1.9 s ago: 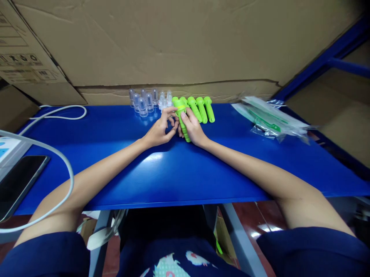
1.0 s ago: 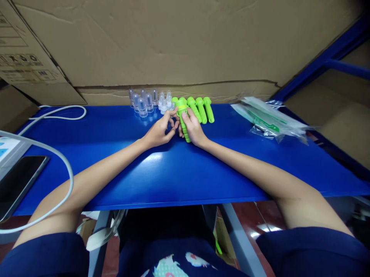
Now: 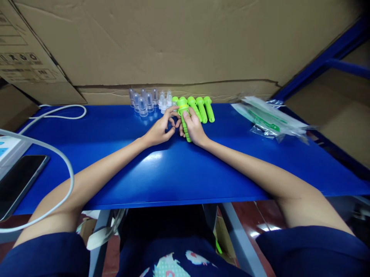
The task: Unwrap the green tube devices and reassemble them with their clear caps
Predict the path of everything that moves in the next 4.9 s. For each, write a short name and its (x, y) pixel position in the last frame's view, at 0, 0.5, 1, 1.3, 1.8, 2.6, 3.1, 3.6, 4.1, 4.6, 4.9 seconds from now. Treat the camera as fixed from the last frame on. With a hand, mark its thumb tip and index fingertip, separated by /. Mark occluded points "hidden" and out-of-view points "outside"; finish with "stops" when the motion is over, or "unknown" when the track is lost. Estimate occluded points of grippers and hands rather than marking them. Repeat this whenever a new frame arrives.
green tube device: (185, 122) (185, 121) (184, 122) (184, 123) (178, 124) (177, 125) (177, 125) (176, 126) (178, 125) (184, 126) (204, 107)
clear cap insert: (164, 107) (164, 107) (163, 107) (161, 108) (158, 102) (158, 103) (159, 104) (161, 104) (164, 106) (167, 106) (200, 79)
left hand: (175, 129)/(181, 108) (169, 115)/(167, 98) (170, 115)/(169, 105) (167, 111)/(163, 103) (161, 110)/(156, 90) (160, 109)/(152, 94) (161, 110)/(156, 94) (162, 109)/(162, 97) (164, 109)/(163, 94) (157, 103)/(162, 91) (149, 99)/(152, 88)
right hand: (182, 110)/(181, 114) (182, 108)/(182, 113) (180, 109)/(180, 113) (180, 110)/(179, 114) (173, 114)/(175, 121) (170, 117)/(172, 123) (170, 117)/(172, 123) (169, 118)/(172, 124) (169, 124)/(170, 106) (173, 125)/(170, 107) (195, 102)/(201, 85)

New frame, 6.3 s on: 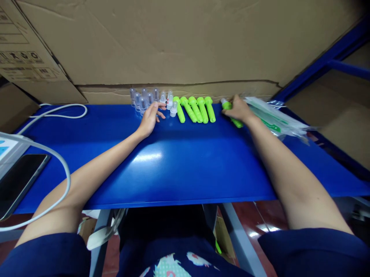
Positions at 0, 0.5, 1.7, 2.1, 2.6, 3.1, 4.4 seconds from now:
green tube device: (210, 109) (210, 109) (209, 110) (210, 110) (205, 103) (187, 115) (182, 116)
clear cap insert: (173, 110) (173, 110) (173, 110) (173, 110) (173, 110) (173, 110) (162, 115)
left hand: (158, 100)/(165, 106) (159, 102)/(166, 108) (160, 101)/(167, 108) (160, 101)/(167, 109) (163, 104)/(169, 109) (168, 108)/(170, 103) (166, 114)/(165, 112)
right hand: (222, 112)/(227, 102) (222, 109)/(227, 102) (208, 106)/(205, 102) (209, 108)/(204, 104) (204, 103)/(199, 94) (183, 118)/(178, 113) (184, 122)/(177, 109)

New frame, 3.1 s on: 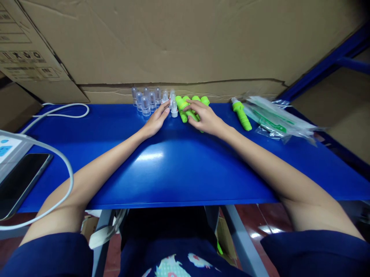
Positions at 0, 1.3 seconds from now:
clear cap insert: (174, 110) (165, 115)
left hand: (170, 108)/(173, 102) (168, 114)/(167, 112)

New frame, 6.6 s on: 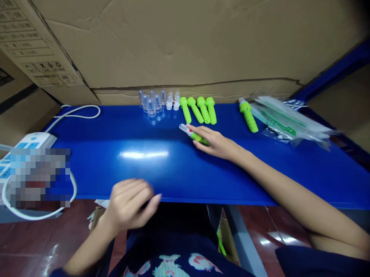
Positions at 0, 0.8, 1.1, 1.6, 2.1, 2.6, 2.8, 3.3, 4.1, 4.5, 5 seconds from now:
green tube device: (199, 138) (203, 124) (194, 109) (185, 99) (187, 104) (187, 106) (189, 105) (189, 103) (189, 103) (186, 104) (187, 107)
clear cap insert: (186, 129) (192, 113) (178, 98) (167, 97) (169, 100) (169, 102) (171, 104) (169, 103) (167, 97) stops
right hand: (194, 142)/(184, 125) (194, 128)/(192, 109) (183, 114)/(186, 97) (176, 104)/(177, 94) (176, 109)/(186, 107) (180, 108)/(189, 110) (180, 110)/(188, 109) (185, 112)/(186, 107) (180, 112)/(182, 102) (175, 110)/(167, 97) (174, 111)/(168, 101)

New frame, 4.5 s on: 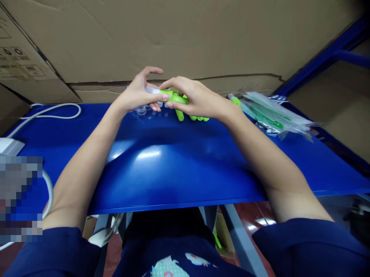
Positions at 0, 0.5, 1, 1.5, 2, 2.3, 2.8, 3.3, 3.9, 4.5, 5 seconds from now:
green tube device: (178, 99) (179, 102) (206, 95) (240, 103) (229, 111) (227, 112) (229, 113) (236, 109) stops
clear cap insert: (153, 91) (155, 93) (190, 71) (224, 93) (222, 100) (224, 98) stops
green tube device: (206, 119) (206, 119) (206, 119) (206, 119) (206, 119) (206, 119) (206, 119) (206, 119) (206, 119) (206, 119) (212, 106)
left hand: (172, 97)/(165, 73) (174, 102)/(169, 78) (168, 76)/(165, 74) (169, 83)/(168, 85) (166, 84)/(169, 86) (166, 84)/(169, 87) (166, 85)/(169, 88) (170, 87)/(170, 90) (162, 87)/(164, 87) (166, 96)/(172, 93) (168, 98)/(169, 93)
right hand: (167, 105)/(157, 92) (166, 107)/(158, 97) (186, 86)/(192, 78) (225, 97)/(228, 94) (220, 108)/(223, 100) (221, 108)/(225, 97) (221, 104)/(227, 96) (221, 100)/(233, 102) (221, 90)/(235, 87) (200, 98)/(204, 95) (197, 106)/(199, 98)

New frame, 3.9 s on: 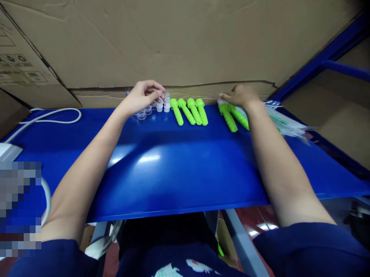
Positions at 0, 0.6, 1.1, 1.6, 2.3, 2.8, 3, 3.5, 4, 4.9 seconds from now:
green tube device: (202, 112) (202, 112) (200, 113) (205, 108) (186, 107) (186, 107) (185, 107) (184, 112) (179, 120) (184, 119)
clear cap insert: hidden hidden hidden (166, 95) (161, 85) (164, 90) (164, 92) (163, 93) (165, 95) (172, 95)
left hand: (163, 93)/(165, 93) (166, 102)/(172, 98) (168, 103)/(169, 99) (165, 91)/(162, 90) (156, 73)/(152, 81) (159, 84)/(157, 86) (162, 88)/(162, 85) (170, 98)/(166, 91) (169, 106)/(168, 91) (171, 97)/(169, 89)
right hand: (219, 96)/(232, 93) (199, 103)/(203, 100) (196, 111)/(198, 103) (199, 106)/(201, 104) (182, 108)/(173, 94) (182, 108)/(173, 94) (181, 108)/(172, 94) (179, 112)/(170, 94) (175, 118)/(167, 97) (175, 116)/(172, 105)

